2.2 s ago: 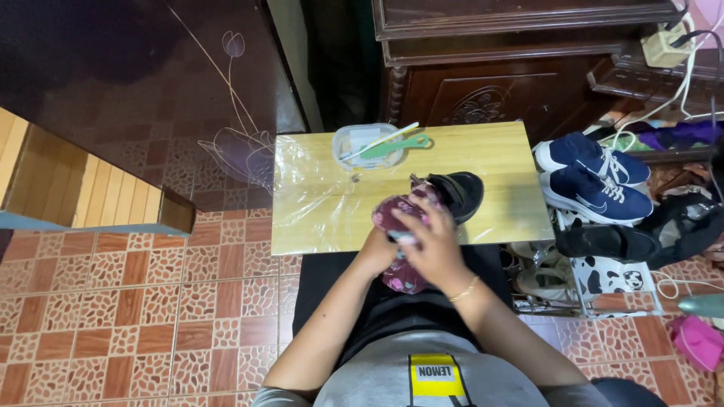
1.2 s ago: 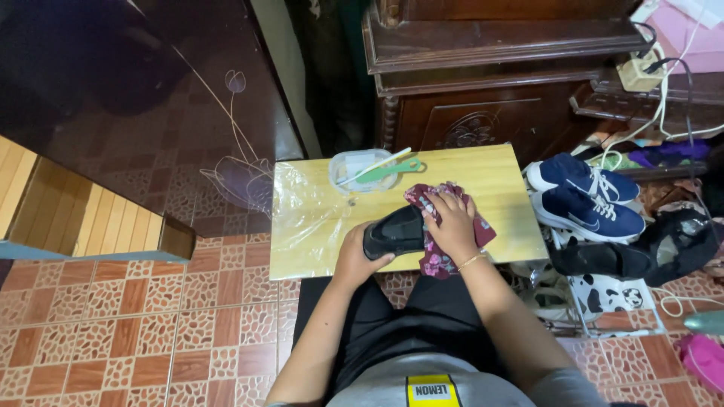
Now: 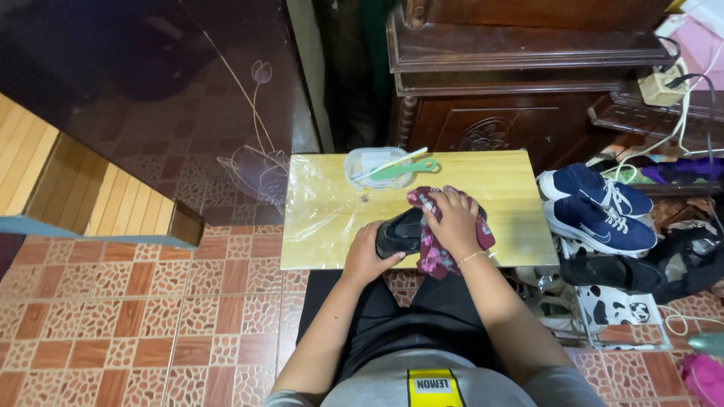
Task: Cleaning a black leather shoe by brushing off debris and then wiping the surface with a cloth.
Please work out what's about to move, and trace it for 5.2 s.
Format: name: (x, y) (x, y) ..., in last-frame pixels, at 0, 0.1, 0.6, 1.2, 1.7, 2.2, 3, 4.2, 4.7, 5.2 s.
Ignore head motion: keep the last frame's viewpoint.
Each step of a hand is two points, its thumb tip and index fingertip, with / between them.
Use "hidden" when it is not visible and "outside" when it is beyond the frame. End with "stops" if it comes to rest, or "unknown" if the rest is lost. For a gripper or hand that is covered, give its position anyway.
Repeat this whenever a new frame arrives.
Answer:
black leather shoe: (416, 228) (416, 228) (421, 227) (421, 226) (425, 224) (418, 228) (415, 229) (418, 230) (439, 216) (450, 212)
maroon floral cloth: (447, 231) (445, 228) (453, 232) (450, 229) (452, 221) (440, 238) (434, 237) (436, 239) (414, 245) (421, 243)
right hand: (426, 211)/(429, 194) (428, 205)/(432, 190) (431, 218)/(436, 195) (432, 215)/(430, 195) (459, 188)/(463, 193) (424, 233)/(423, 206) (426, 232)/(420, 208) (431, 238)/(422, 219) (394, 242)/(389, 217) (588, 333)/(592, 342)

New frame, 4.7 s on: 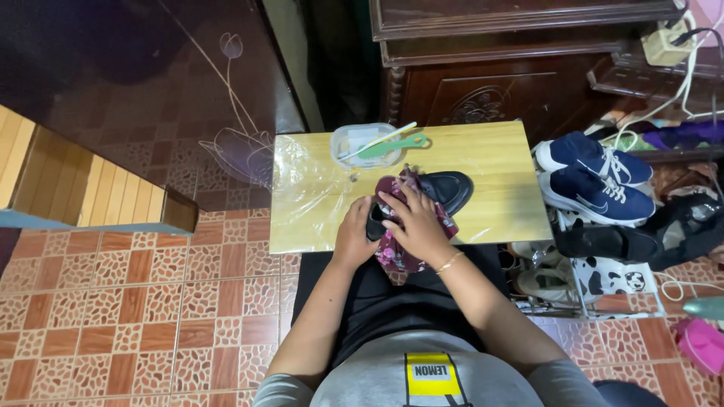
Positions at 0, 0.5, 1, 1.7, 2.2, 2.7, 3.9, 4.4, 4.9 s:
black leather shoe: (432, 193) (444, 189) (444, 188) (440, 190) (403, 204) (427, 195) (440, 205) (434, 214) (430, 204)
maroon floral cloth: (407, 224) (415, 222) (415, 222) (411, 219) (428, 196) (410, 233) (430, 222) (395, 273) (418, 248)
left hand: (389, 230)/(372, 192) (391, 231)/(381, 198) (389, 231)/(382, 200) (390, 235)/(381, 200) (394, 235)/(375, 198) (393, 238)/(373, 199) (404, 245)/(397, 201) (404, 235)/(383, 196) (408, 244)/(387, 222)
right hand: (387, 221)/(381, 195) (583, 309)/(587, 318) (520, 299)/(525, 286) (390, 235)/(388, 207) (424, 183)/(428, 162) (409, 230)/(399, 216) (445, 210)/(439, 199) (415, 294)/(398, 278) (439, 244)/(431, 234)

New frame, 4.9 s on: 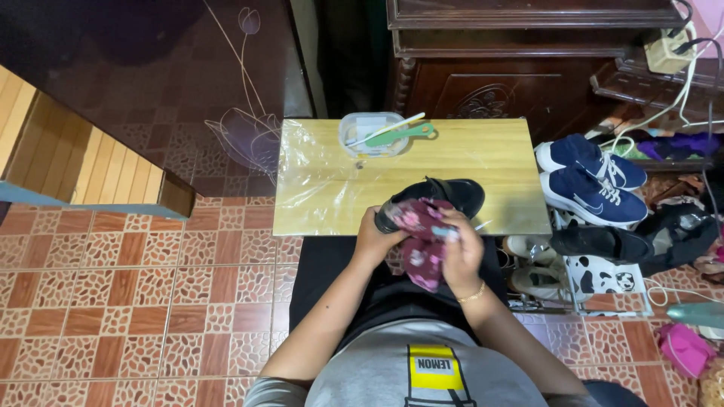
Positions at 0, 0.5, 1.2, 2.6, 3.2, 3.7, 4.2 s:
black leather shoe: (436, 197) (440, 206) (445, 203) (441, 178) (447, 175) (436, 171) (411, 186)
maroon floral cloth: (423, 237) (401, 241) (401, 232) (393, 214) (394, 206) (387, 202) (441, 187)
left hand: (412, 235)/(392, 213) (417, 241)/(393, 212) (418, 233)/(393, 204) (407, 208)/(380, 180) (404, 207)/(379, 176) (397, 209)/(373, 182) (399, 208)/(377, 184)
right hand: (446, 232)/(437, 224) (394, 238)/(407, 218) (398, 221)/(411, 202) (378, 206)/(381, 178) (382, 200)/(384, 174) (380, 209)/(376, 188) (435, 170)/(438, 146)

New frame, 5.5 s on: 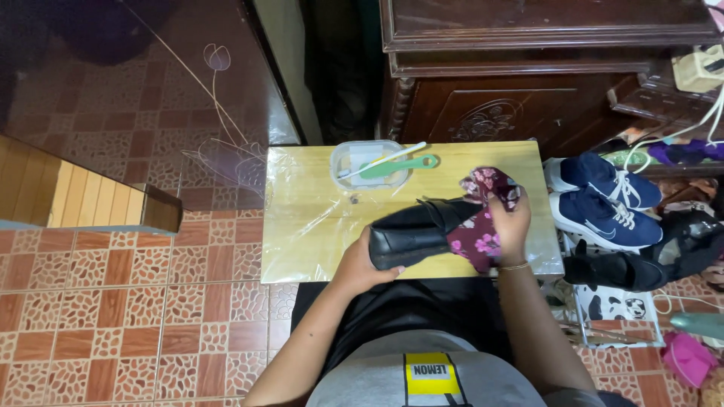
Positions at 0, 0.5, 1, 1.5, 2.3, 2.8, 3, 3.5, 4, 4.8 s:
black leather shoe: (428, 228) (439, 215) (445, 212) (422, 223) (430, 233) (428, 233) (397, 238) (428, 236) (441, 229) (420, 233)
maroon floral cloth: (484, 220) (394, 244) (400, 245) (477, 225) (472, 239) (425, 248) (449, 241) (417, 245) (386, 254) (423, 245)
left hand: (405, 270)/(382, 223) (403, 261)/(382, 224) (400, 263)/(380, 223) (396, 257)/(377, 225) (396, 274)/(387, 225) (389, 270)/(378, 226) stops
right hand: (486, 196)/(499, 187) (386, 269)/(379, 251) (397, 246)/(398, 227) (479, 204)/(501, 190) (475, 210)/(485, 198) (417, 230)/(417, 207) (462, 219)/(467, 197) (407, 226)/(404, 205) (380, 242)/(374, 216) (417, 222)/(418, 198)

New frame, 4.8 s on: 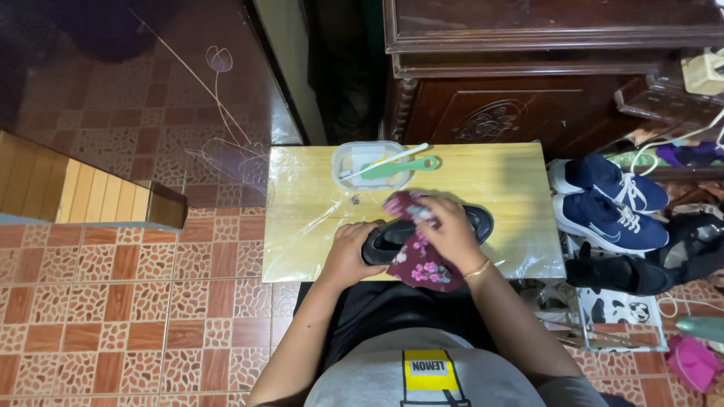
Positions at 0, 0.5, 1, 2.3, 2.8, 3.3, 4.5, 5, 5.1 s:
black leather shoe: (421, 235) (418, 234) (452, 225) (421, 233) (433, 231) (434, 229) (422, 244) (452, 226) (450, 227)
maroon floral cloth: (423, 246) (456, 240) (413, 253) (458, 236) (483, 226) (492, 230) (456, 241) (419, 251) (411, 256)
left hand: (388, 273)/(380, 229) (390, 273)/(383, 228) (382, 261)/(387, 227) (382, 255)/(389, 226) (385, 254)/(391, 229) (385, 255)/(389, 224) (388, 256)/(395, 232) (388, 251)/(393, 232) (385, 245)/(394, 229)
right hand: (418, 223)/(419, 200) (455, 212)/(460, 197) (394, 245)/(393, 220) (456, 207)/(460, 194) (502, 196)/(501, 186) (521, 206)/(519, 205) (446, 223)/(452, 214) (386, 268)/(387, 253) (380, 275)/(380, 263)

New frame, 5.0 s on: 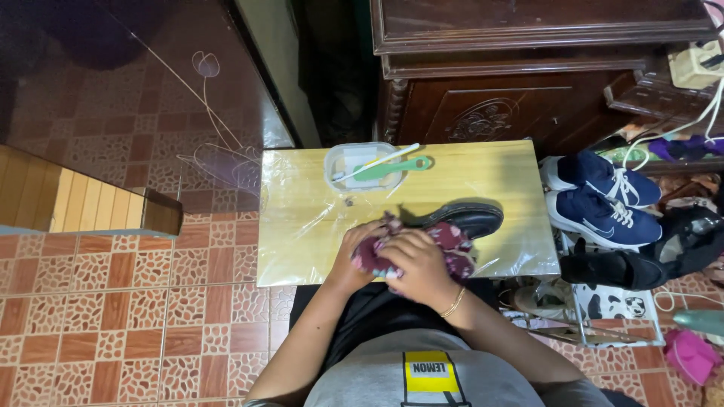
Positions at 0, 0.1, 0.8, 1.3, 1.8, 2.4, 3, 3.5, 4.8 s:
black leather shoe: (446, 223) (444, 224) (422, 233) (424, 234) (431, 234) (425, 239) (411, 245) (421, 241) (412, 240)
maroon floral cloth: (413, 249) (406, 255) (483, 223) (466, 218) (486, 222) (491, 235) (450, 234) (429, 241) (445, 237)
left hand: (383, 250)/(387, 230) (379, 244)/(388, 227) (385, 264)/(388, 227) (389, 261)/(389, 229) (391, 266)/(391, 230) (383, 266)/(378, 234) (392, 269)/(383, 228) (397, 280)/(363, 217) (397, 276)/(387, 232)
right hand: (381, 267)/(381, 252) (375, 274)/(374, 262) (500, 193)/(509, 174) (482, 182)/(478, 188) (499, 180)/(492, 198) (499, 199)/(497, 192) (428, 230)/(419, 215) (387, 246)/(378, 234) (439, 223)/(443, 201)

